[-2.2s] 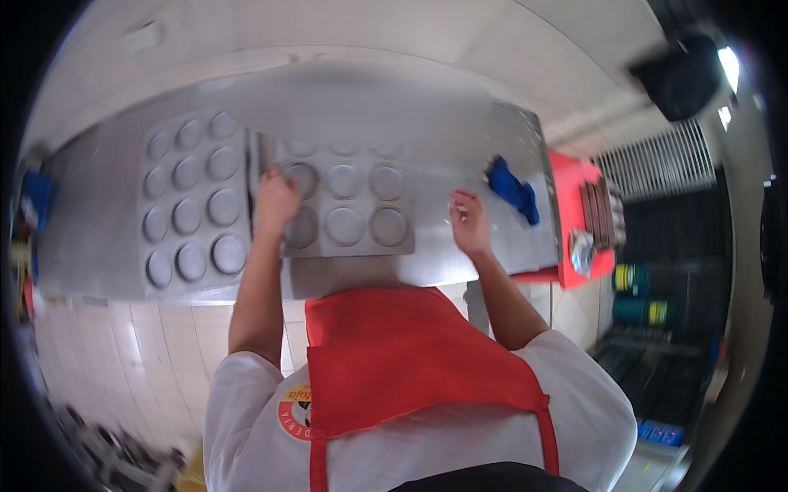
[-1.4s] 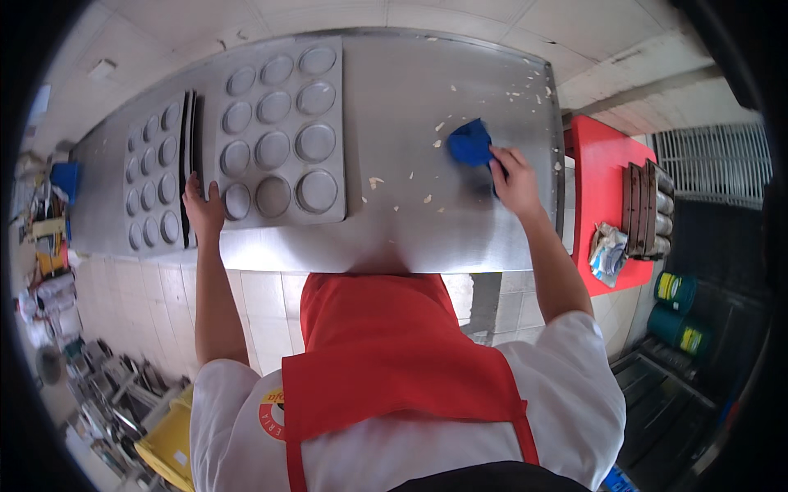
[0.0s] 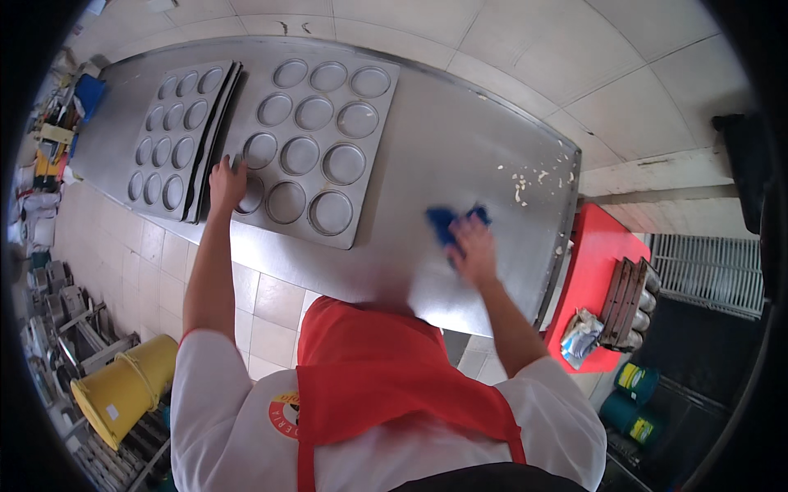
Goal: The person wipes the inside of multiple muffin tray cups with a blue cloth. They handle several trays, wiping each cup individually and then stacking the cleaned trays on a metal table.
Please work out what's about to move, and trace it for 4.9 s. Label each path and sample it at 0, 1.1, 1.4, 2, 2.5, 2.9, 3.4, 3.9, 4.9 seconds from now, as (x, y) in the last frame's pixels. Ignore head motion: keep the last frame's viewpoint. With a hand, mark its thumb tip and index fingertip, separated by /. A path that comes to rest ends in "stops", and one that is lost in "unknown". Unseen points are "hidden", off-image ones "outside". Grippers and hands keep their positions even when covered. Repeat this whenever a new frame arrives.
blue cloth: (451, 224) (470, 174) (456, 210) (475, 236) (464, 236) (479, 252) (454, 269) (396, 256) (420, 187)
grey twelve-cup muffin tray: (310, 140) (432, 194) stops
left hand: (244, 165)/(230, 158) (364, 199)/(360, 174) (367, 198)/(365, 173) (368, 198)/(364, 173) (365, 196)/(364, 172) (368, 195)/(365, 170) (368, 196)/(365, 171) (371, 197)/(368, 172) (373, 201)/(371, 173)
right hand: (449, 247)/(454, 225) (460, 195)/(471, 194) (456, 210)/(467, 210) (468, 207)/(477, 207) (468, 211)/(478, 209) (477, 241)/(486, 242) (450, 248)/(459, 247) (382, 253)/(393, 249) (417, 185)/(427, 182)

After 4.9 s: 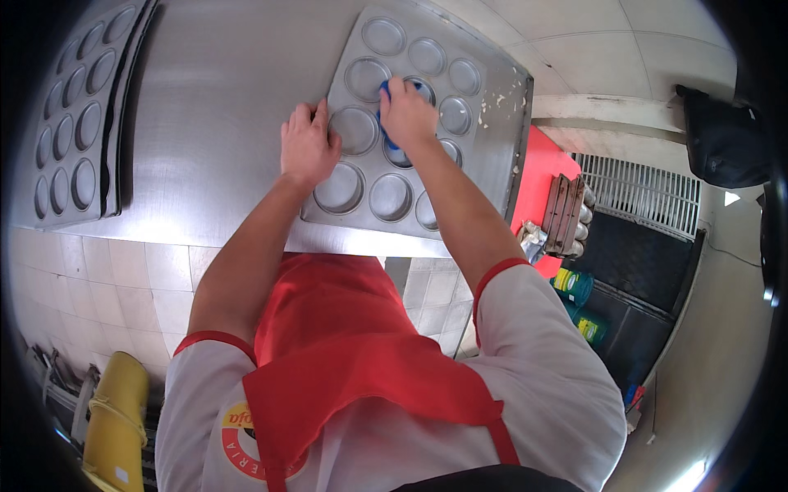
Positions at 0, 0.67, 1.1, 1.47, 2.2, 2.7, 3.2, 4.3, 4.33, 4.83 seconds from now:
blue cloth: (389, 111) (384, 133) (423, 122) (439, 157) (424, 80) (405, 75) (384, 23) (438, 92) (441, 97) (463, 116)
left hand: (329, 131)/(323, 100) (323, 132)/(317, 100) (326, 131)/(322, 100) (329, 130)/(323, 100) (392, 133)/(379, 78) (394, 133)/(382, 82) (397, 138)/(388, 88) (385, 136)/(382, 84) (385, 137)/(381, 85) unknown
right hand: (378, 109)/(389, 104) (374, 119)/(382, 112) (356, 108)/(364, 102) (433, 125)/(439, 124) (418, 84)/(424, 80) (392, 72)/(401, 66) (376, 32)/(383, 28) (440, 90)/(448, 93) (440, 97)/(448, 99) (464, 107)/(469, 111)

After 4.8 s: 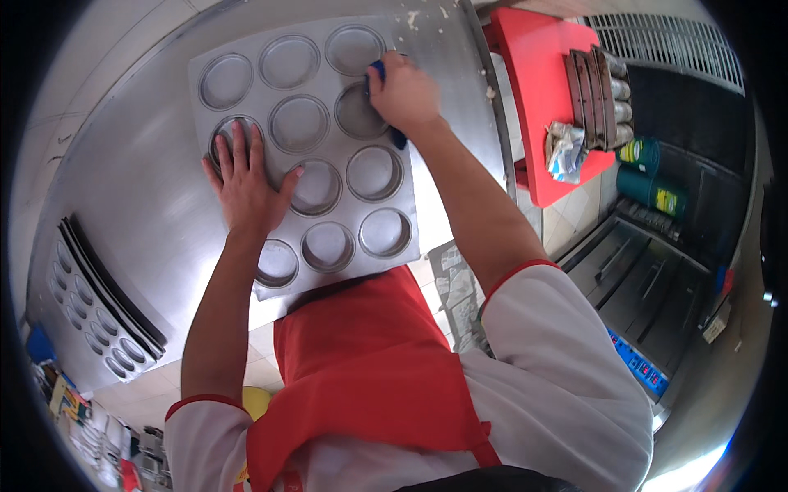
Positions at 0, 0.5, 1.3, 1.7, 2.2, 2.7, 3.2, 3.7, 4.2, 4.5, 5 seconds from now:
blue cloth: (378, 79) (385, 138) (446, 186) (404, 221) (276, 187) (315, 185) (234, 151) (280, 132) (226, 185) (203, 217) (186, 181)
grey twelve-cup muffin tray: (306, 157) (306, 159) (309, 137) (148, 187) (113, 267) (183, 287) (218, 298) (229, 295) (204, 283) (212, 294) (216, 286)
right hand: (370, 69)/(384, 66) (379, 141)/(391, 130) (472, 158)/(459, 156) (393, 212)/(398, 186) (290, 198)/(280, 181) (308, 125)/(309, 117) (230, 189)/(215, 154) (213, 125)/(213, 95) (236, 153)/(209, 147) (212, 248)/(191, 233) (186, 225)/(184, 206)

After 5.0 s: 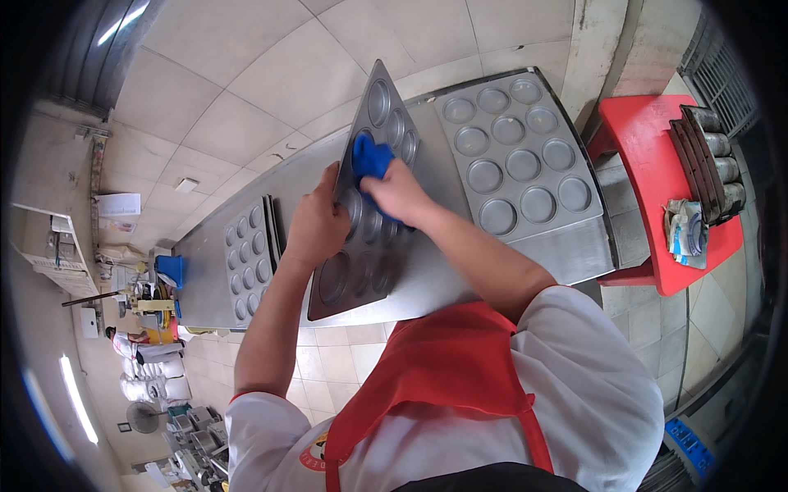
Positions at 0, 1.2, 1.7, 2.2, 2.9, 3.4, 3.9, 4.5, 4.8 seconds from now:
blue cloth: (372, 166) (371, 128) (361, 127) (352, 129) (350, 120) (358, 163) (404, 219) (338, 178) (326, 186)
grey twelve-cup muffin tray: (367, 203) (359, 179) (351, 179) (344, 185) (355, 183) (349, 186) (358, 180) (346, 175) (351, 174)
right hand: (365, 184)/(367, 181) (351, 139)/(360, 123) (330, 145)/(345, 121) (325, 146)/(340, 122) (321, 143)/(357, 127) (354, 154)/(355, 154) (392, 214)/(395, 204) (334, 185)/(339, 160) (331, 215)/(326, 186)

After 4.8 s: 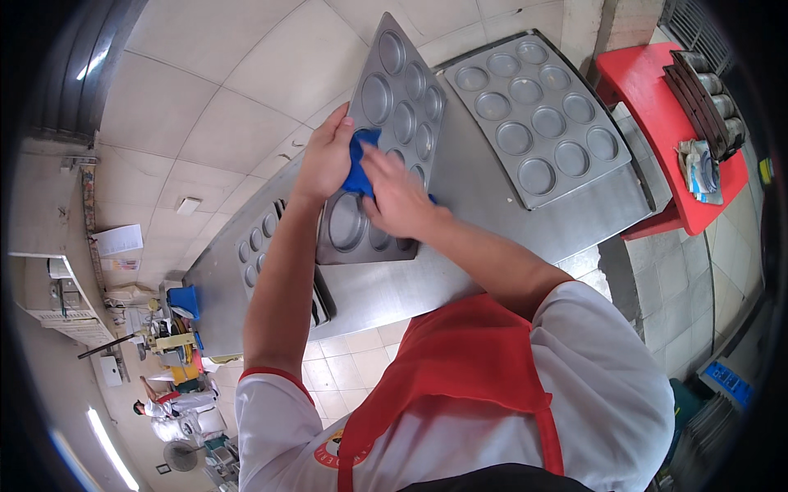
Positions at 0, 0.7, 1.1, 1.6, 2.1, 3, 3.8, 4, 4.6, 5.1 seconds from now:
blue cloth: (361, 164) (435, 134) (418, 140) (360, 224) (371, 239) (411, 204) (417, 188) (418, 198) (456, 193) (446, 190)
grey twelve-cup muffin tray: (387, 148) (400, 147) (401, 150) (395, 141) (402, 140) (380, 153) (378, 154) (385, 154) (389, 174) (385, 187)
left hand: (347, 119)/(346, 107) (368, 118)/(365, 102) (376, 121)/(378, 104) (373, 112)/(366, 92) (387, 105)/(383, 82) (344, 130)/(343, 107) (316, 160)/(329, 119) (323, 158)/(338, 115) (329, 179)/(337, 136) (317, 198)/(331, 150)
right hand: (370, 195)/(361, 163) (423, 133)/(424, 119) (411, 125)/(400, 121) (370, 257)/(360, 235) (370, 257)/(376, 225) (389, 215)/(392, 184) (414, 194)/(418, 158) (411, 194)/(429, 167) (455, 154)/(465, 140) (452, 176)/(453, 147)

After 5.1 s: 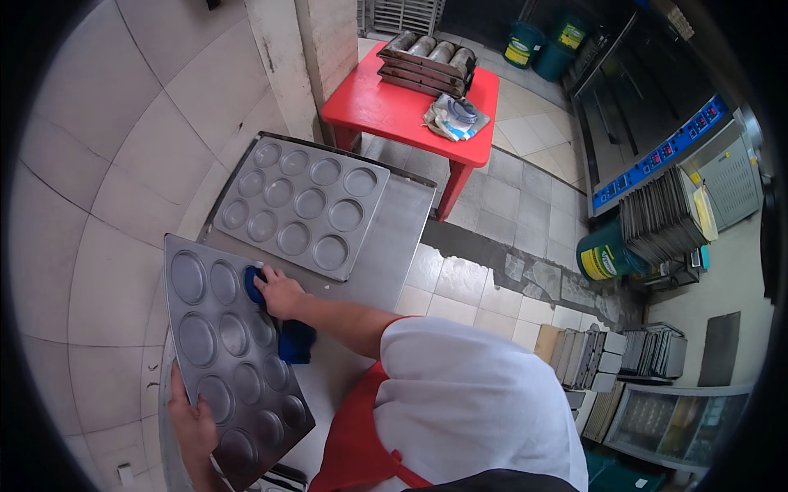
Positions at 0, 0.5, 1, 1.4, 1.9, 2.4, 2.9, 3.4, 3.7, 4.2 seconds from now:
blue cloth: (280, 320) (271, 313) (262, 317) (262, 317) (251, 327) (277, 332) (274, 358) (277, 357) (292, 366) (264, 319)
grey twelve-cup muffin tray: (234, 357) (237, 361) (238, 356) (239, 358) (238, 343) (231, 352) (229, 339) stops
left hand: (199, 403)/(177, 357) (202, 400)/(178, 353) (204, 402)/(180, 355) (202, 392)/(177, 344) (196, 375)/(175, 326) (196, 364)/(172, 321) (187, 363)/(165, 324) (188, 366)/(164, 330) (191, 357)/(170, 318) (198, 359)/(176, 314)
right hand: (274, 306)/(257, 284) (254, 292)/(240, 266) (239, 300)/(223, 266) (241, 292)/(236, 284) (260, 346)/(237, 314) (270, 322)/(259, 309) (287, 363)/(265, 338) (298, 372)/(284, 358) (289, 367)/(282, 356) (251, 314)/(244, 298)

